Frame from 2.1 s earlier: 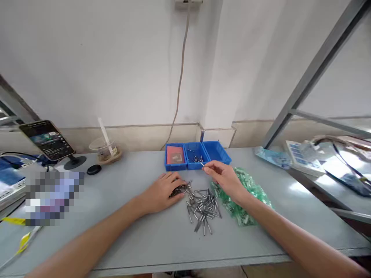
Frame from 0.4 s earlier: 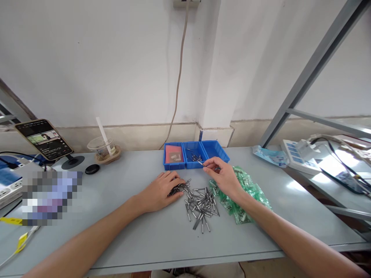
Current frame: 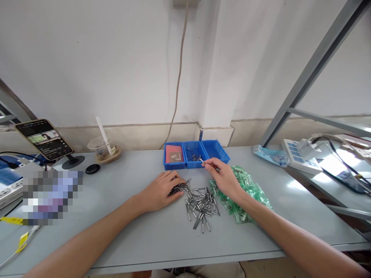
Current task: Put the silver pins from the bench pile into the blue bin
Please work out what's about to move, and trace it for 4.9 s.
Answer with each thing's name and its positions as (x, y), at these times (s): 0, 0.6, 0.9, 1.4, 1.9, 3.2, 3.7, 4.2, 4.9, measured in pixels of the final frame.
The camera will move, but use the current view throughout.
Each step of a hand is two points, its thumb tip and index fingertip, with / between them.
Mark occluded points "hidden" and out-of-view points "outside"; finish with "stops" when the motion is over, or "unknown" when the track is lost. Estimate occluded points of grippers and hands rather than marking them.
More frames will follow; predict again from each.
right hand: (206, 164)/(203, 166) (208, 161)/(206, 164) (209, 161)/(208, 162) (207, 162)/(209, 164) (207, 162)/(207, 164) (205, 164)/(207, 166) (206, 164)/(208, 166) (205, 165)/(209, 168) (210, 159)/(211, 168)

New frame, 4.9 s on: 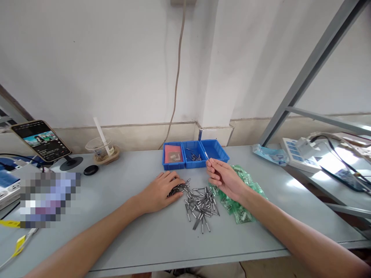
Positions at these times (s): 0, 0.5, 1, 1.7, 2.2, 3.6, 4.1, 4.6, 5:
silver metal pin: (207, 157) (199, 165) (203, 160) (202, 159) hidden hidden hidden hidden hidden
right hand: (210, 159)/(211, 168) (204, 168)/(208, 171) (206, 160)/(206, 170) (210, 157)/(205, 160) (194, 188)/(195, 187) (204, 165)/(202, 170) (202, 168)/(205, 172) (203, 165)/(206, 173) (204, 165)/(206, 173)

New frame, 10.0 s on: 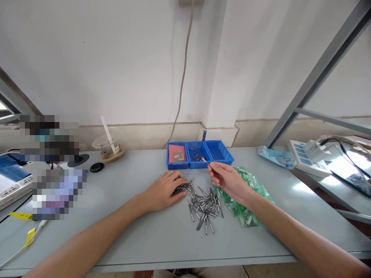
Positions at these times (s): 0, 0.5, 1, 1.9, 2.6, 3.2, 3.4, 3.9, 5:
silver metal pin: (205, 161) (201, 167) (202, 165) (204, 163) (206, 163) (207, 158) (208, 158) (207, 160) hidden
right hand: (211, 162)/(210, 172) (209, 170)/(210, 173) (209, 167)/(211, 171) (208, 167)/(211, 171) (211, 162)/(215, 173) (212, 161)/(212, 168) (211, 161)/(212, 167) (212, 161)/(210, 165) (200, 187)/(203, 187)

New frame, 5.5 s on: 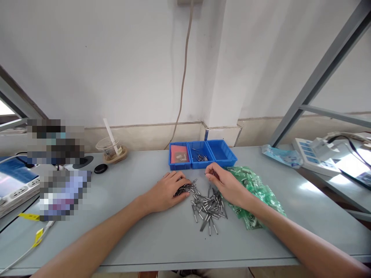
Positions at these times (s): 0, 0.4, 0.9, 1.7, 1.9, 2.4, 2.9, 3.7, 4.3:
silver metal pin: hidden hidden hidden hidden hidden hidden (200, 193) (204, 174) (208, 166)
right hand: (208, 173)/(208, 177) (208, 171)/(210, 175) (208, 175)/(211, 176) (211, 180)/(213, 181) (210, 181)/(213, 182) (209, 186)/(209, 186) (204, 192)/(206, 193) (209, 167)/(216, 180) (214, 161)/(218, 174)

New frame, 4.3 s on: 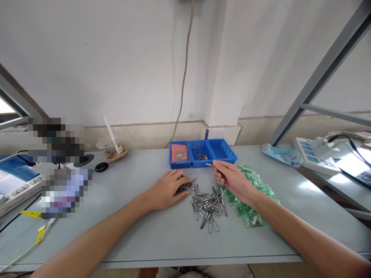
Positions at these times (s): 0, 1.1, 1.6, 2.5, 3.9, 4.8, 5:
right hand: (214, 160)/(218, 173) (210, 169)/(212, 172) (210, 167)/(212, 172) (213, 161)/(216, 174) (211, 163)/(214, 171) stops

